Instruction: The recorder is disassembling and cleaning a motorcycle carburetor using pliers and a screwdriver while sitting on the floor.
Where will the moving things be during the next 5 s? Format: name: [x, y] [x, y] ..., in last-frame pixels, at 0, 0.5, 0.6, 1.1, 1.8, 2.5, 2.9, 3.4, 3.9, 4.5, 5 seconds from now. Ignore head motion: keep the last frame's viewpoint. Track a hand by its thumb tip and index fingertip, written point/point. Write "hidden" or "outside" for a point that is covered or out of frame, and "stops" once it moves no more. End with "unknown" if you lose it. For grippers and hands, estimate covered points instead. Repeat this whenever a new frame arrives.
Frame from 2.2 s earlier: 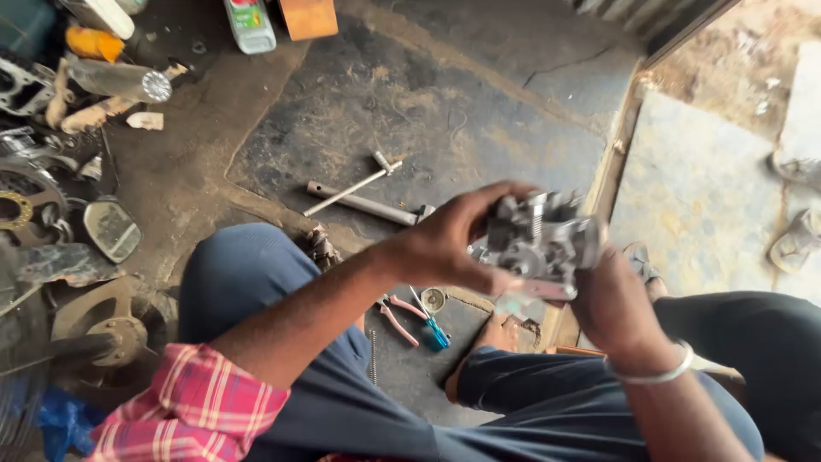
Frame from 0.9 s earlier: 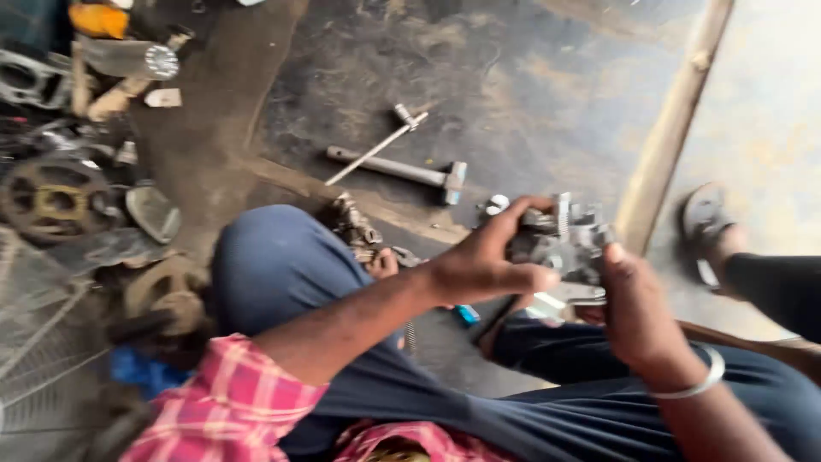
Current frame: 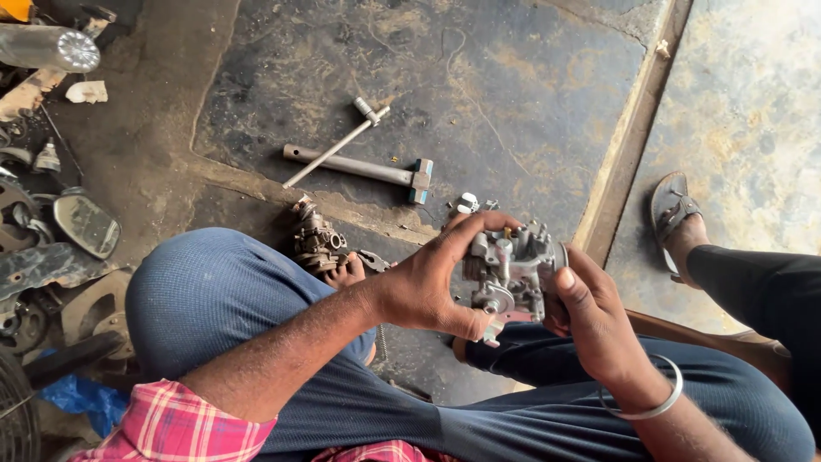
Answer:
silver carburetor body: [516, 269] [517, 289] [516, 290] [500, 286] [515, 283] [514, 276] [514, 275] [510, 279] [512, 279] stops
metal adjustment screw with spring: [504, 257] [500, 276] [500, 277] hidden hidden [496, 251] [493, 256] [491, 257] [482, 246] [480, 247] [495, 255]
left hand: [493, 339]/[511, 222] [499, 256]/[536, 254] [498, 259]/[528, 263] [492, 253]/[469, 249] [486, 267]/[510, 272] [484, 243]/[517, 241] [489, 249]/[507, 246] [484, 243]/[511, 243] [491, 261]/[484, 248] [492, 261]/[491, 257] [497, 251]/[515, 248]
right hand: [566, 269]/[536, 281] [551, 271]/[529, 267] [554, 271]/[535, 260] [520, 293]/[517, 274] [545, 291]/[538, 261] [548, 279]/[533, 264] [547, 283]/[533, 262] [541, 287]/[528, 269] [538, 288]/[531, 267] [538, 292]/[532, 271] [550, 287]/[536, 271]

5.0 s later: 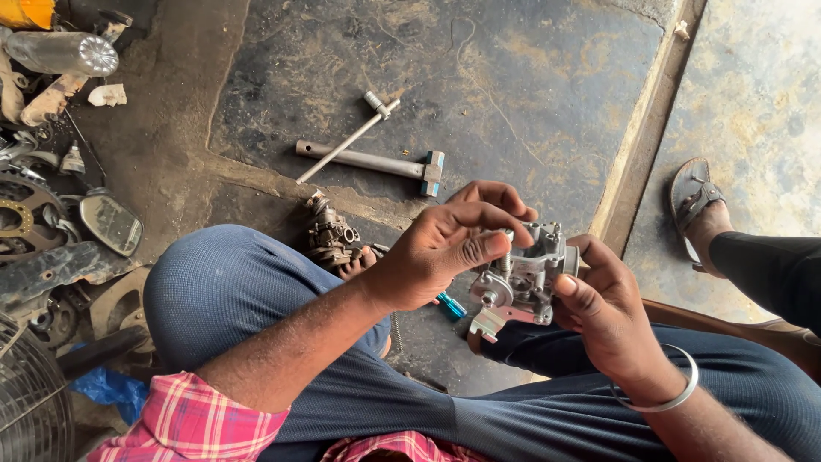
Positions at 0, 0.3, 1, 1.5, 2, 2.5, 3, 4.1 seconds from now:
silver carburetor body: [531, 272] [529, 273] [569, 240] [575, 245] [567, 250] [566, 251] [565, 244] [467, 198]
metal adjustment screw with spring: [505, 246] [485, 238] [509, 244] [525, 247] [527, 243] [529, 239] [531, 233] [443, 144]
left hand: [507, 242]/[527, 238] [503, 248]/[503, 235] [526, 253]/[493, 241] [516, 255]/[529, 237] [520, 246]/[484, 259] [519, 257]/[500, 251] [520, 268]/[544, 241] [438, 158]/[468, 166]
right hand: [566, 277]/[552, 261] [550, 285]/[551, 259] [577, 286]/[614, 236] [590, 288]/[616, 238] [570, 296]/[604, 248] [574, 300]/[604, 248] [592, 269]/[594, 229] [542, 165]/[535, 159]

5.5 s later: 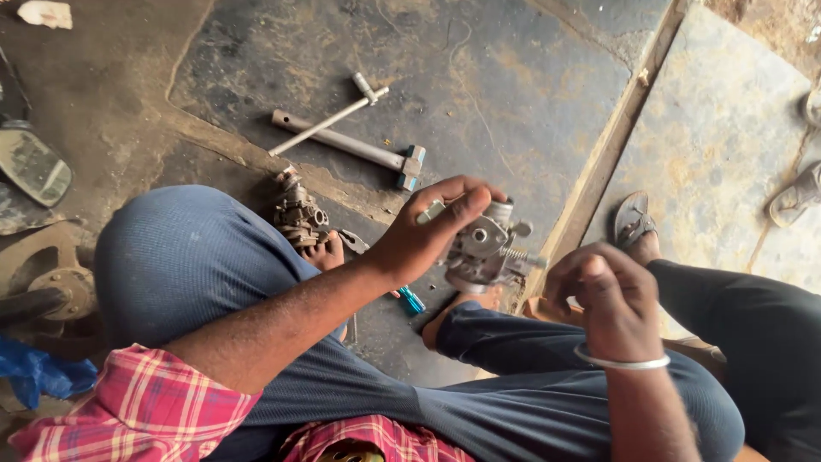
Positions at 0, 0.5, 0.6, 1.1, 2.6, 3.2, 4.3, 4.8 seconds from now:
metal adjustment screw with spring: [523, 258] [522, 270] [524, 269] [525, 267] [519, 263] [525, 266] [520, 261] [520, 239]
left hand: [483, 208]/[502, 203] [485, 203]/[493, 225] [485, 202]/[492, 227] [483, 198]/[490, 228] [483, 195]/[491, 220] [485, 196]/[491, 222] [487, 189]/[494, 224] [475, 177]/[483, 205]
right hand: [590, 263]/[562, 272] [539, 282]/[527, 286] [537, 288]/[531, 274] [534, 287]/[542, 280] [539, 277]/[532, 272] [528, 279]/[540, 261] [525, 276]/[538, 258] [536, 248]/[540, 232]

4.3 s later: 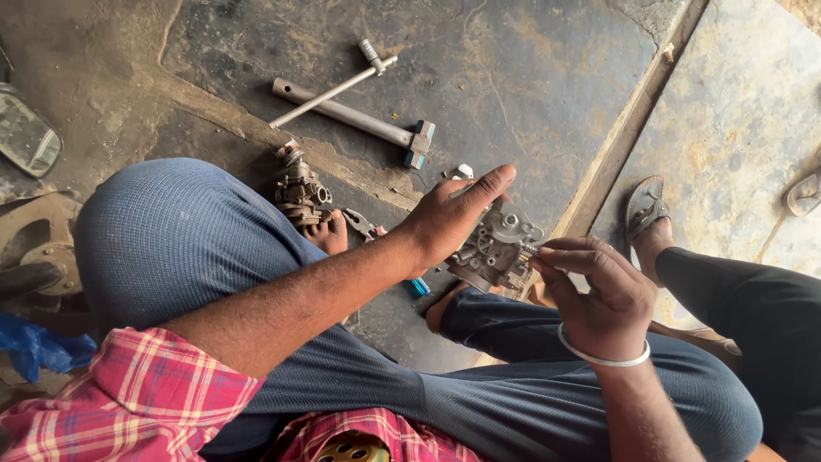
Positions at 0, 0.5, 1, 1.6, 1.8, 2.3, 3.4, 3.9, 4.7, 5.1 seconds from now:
silver carburetor body: [494, 244] [481, 234] [480, 229] [480, 230] [480, 231] [480, 230] [482, 226] [493, 266] [493, 260] [491, 243]
metal adjustment screw with spring: [531, 250] [533, 227] [531, 225] [531, 232] [534, 235] [532, 232] [540, 233] [560, 237] [534, 245] [531, 228]
left hand: [501, 172]/[504, 210] [489, 158]/[492, 189] [496, 168]/[500, 201] [499, 169]/[502, 204] [498, 168]/[501, 202] [498, 168]/[499, 199] [498, 167]/[497, 192] [512, 233]/[521, 228] [513, 235]/[511, 228] [511, 210]/[506, 208]
right hand: [536, 266]/[551, 248] [549, 237]/[554, 220] [552, 240]/[553, 235] [549, 246]/[554, 237] [541, 251]/[557, 231] [550, 240]/[556, 230] [554, 243]/[547, 240] [574, 246]/[556, 244] [538, 259]/[539, 238] [555, 251]/[550, 230]

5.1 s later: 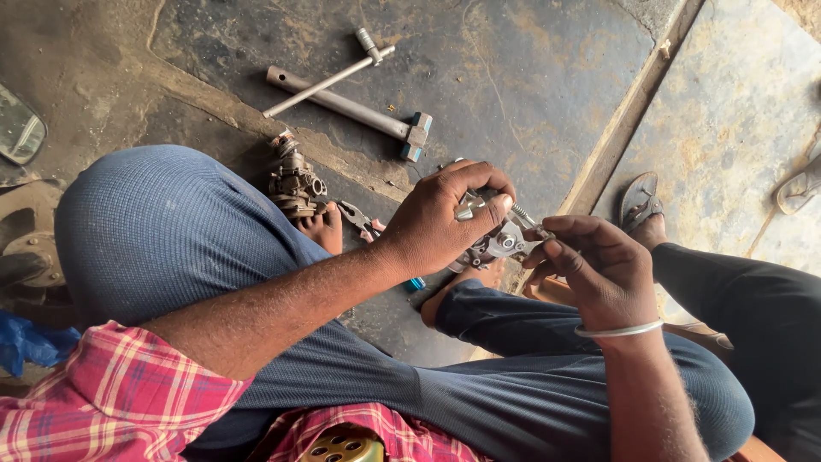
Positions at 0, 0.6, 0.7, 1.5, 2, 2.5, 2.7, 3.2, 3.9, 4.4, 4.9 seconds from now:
silver carburetor body: [490, 239] [491, 252] [492, 252] [464, 189] [471, 200] [472, 203] [477, 206] [494, 250] [476, 296] [476, 280] [482, 262]
metal adjustment screw with spring: [530, 223] [533, 235] [532, 233] [579, 221] [597, 234] [584, 245] [577, 237] [601, 260] [581, 269] [568, 275] [561, 267]
left hand: [510, 205]/[505, 203] [518, 225]/[512, 218] [518, 227]/[513, 220] [458, 134]/[464, 163] [470, 142]/[468, 174] [472, 145]/[475, 176] [473, 146]/[482, 173] [512, 197]/[511, 222] [526, 233]/[512, 256] [515, 209]/[493, 244] [506, 199]/[484, 225]
right hand: [554, 247]/[549, 226] [548, 251]/[547, 235] [546, 248]/[546, 234] [592, 245]/[556, 246] [601, 257]/[568, 252] [579, 240]/[550, 240] [561, 242]/[551, 225] [543, 276]/[564, 249] [510, 330]/[509, 278] [504, 304]/[513, 262] [497, 287]/[515, 252]

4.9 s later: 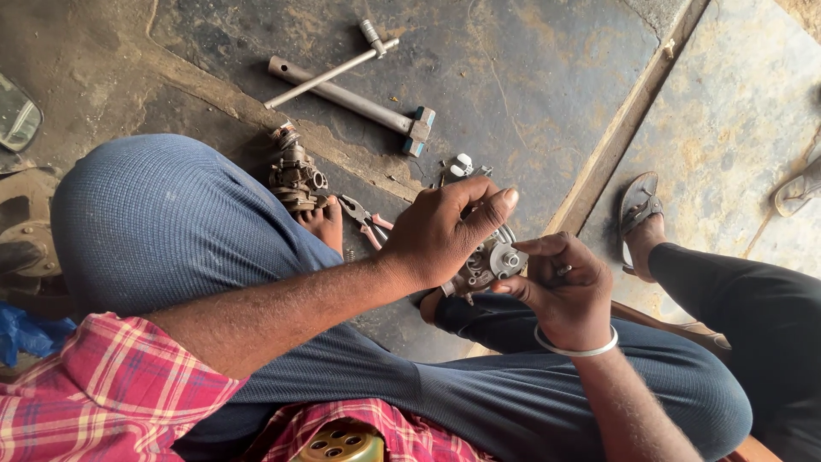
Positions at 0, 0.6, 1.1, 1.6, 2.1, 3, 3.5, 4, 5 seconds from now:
silver carburetor body: [485, 263] [484, 261] [500, 255] [508, 207] [495, 203] [541, 231] [528, 191] [511, 46] [533, 73]
left hand: [512, 200]/[487, 225] [513, 198]/[488, 222] [517, 173]/[518, 225] [491, 139]/[517, 149] [515, 177]/[494, 178] [547, 300]/[564, 186] [523, 258]/[544, 117] [530, 117]/outside [533, 127]/outside
right hand: [499, 288]/[518, 253] [501, 283]/[518, 244] [561, 290]/[546, 243] [542, 258]/[544, 220] [515, 259]/[534, 212] [586, 302]/[554, 261] [553, 238]/[547, 233] [457, 191]/[456, 187] [389, 228]/[397, 215]

